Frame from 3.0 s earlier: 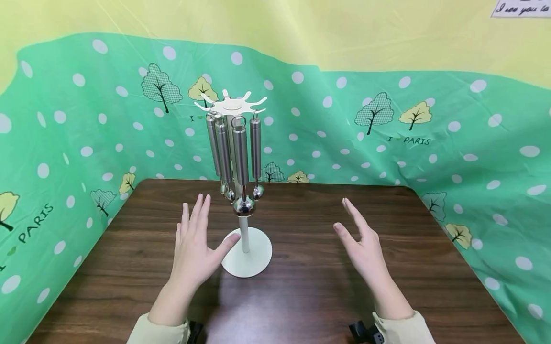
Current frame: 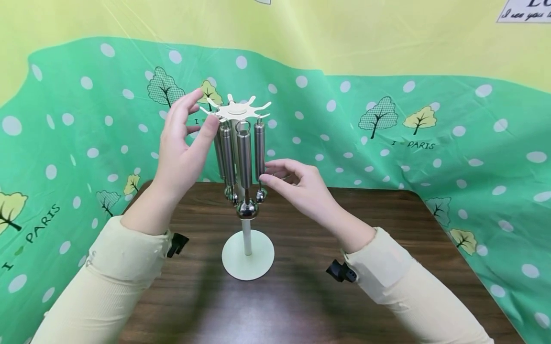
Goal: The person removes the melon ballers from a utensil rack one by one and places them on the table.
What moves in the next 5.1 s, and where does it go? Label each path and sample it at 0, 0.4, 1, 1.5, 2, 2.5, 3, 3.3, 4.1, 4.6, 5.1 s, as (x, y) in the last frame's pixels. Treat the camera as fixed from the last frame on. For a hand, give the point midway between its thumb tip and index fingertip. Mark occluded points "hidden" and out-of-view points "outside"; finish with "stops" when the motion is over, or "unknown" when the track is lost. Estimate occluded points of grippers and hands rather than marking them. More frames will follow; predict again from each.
small round steel melon baller: (260, 161) (259, 162) (260, 162) (267, 159) (281, 156) (300, 160) (307, 182) (307, 194) (298, 223) (296, 238) (295, 251)
right hand: (271, 172) (267, 163) (265, 162) (271, 161) (287, 158) (305, 162) (313, 182) (313, 193) (305, 223) (303, 235) (301, 244)

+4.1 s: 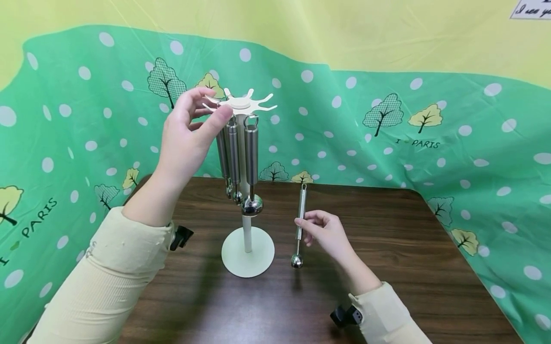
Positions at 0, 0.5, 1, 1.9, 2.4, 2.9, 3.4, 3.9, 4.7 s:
small round steel melon baller: (300, 222) (299, 236) (297, 249) (294, 256) stops
right hand: (307, 222) (305, 234) (303, 243) (299, 252) (299, 253) (299, 252) (302, 243) (298, 219) (280, 181)

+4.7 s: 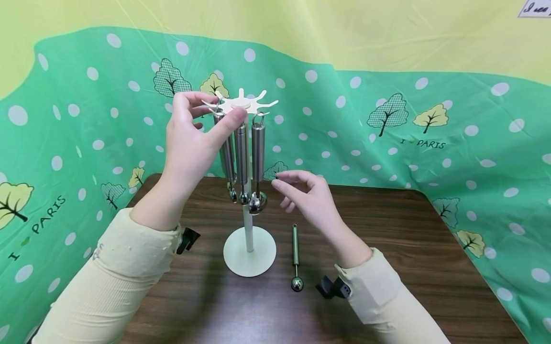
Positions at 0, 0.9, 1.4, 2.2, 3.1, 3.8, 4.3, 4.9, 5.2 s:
large steel melon baller: (258, 165) (258, 165) (256, 166) (264, 169) (292, 178) (309, 197) (315, 215) (318, 235) (317, 244)
left hand: (234, 104) (223, 92) (223, 94) (225, 101) (225, 103) (227, 105) stops
right hand: (284, 180) (268, 162) (264, 164) (269, 167) (299, 174) (317, 189) (323, 206) (327, 223) (326, 232)

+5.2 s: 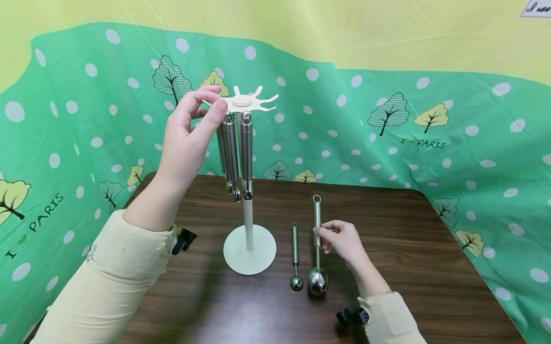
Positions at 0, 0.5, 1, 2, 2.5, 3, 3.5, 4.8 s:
large steel melon baller: (317, 244) (316, 254) (315, 258) (314, 262) stops
right hand: (326, 231) (325, 242) (323, 247) (323, 251) (322, 252) (323, 250) (325, 235) (291, 193)

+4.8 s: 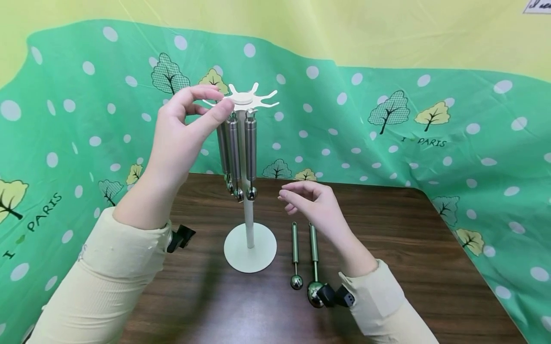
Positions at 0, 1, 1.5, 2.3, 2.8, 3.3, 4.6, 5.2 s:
small oval steel melon baller: (251, 158) (251, 158) (251, 162) (261, 168) (282, 175) (301, 186) (324, 210) (331, 220)
left hand: (234, 100) (231, 98) (215, 83) (223, 90) (220, 91) (221, 95) (225, 98) (227, 101)
right hand: (291, 192) (260, 170) (257, 172) (267, 176) (287, 184) (306, 193) (330, 213) (337, 222)

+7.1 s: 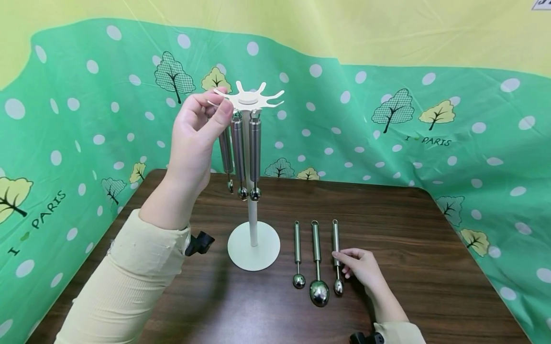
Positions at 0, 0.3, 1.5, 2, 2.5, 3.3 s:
right hand: (344, 256) (344, 258) (343, 258) (344, 258) (344, 257) (347, 243)

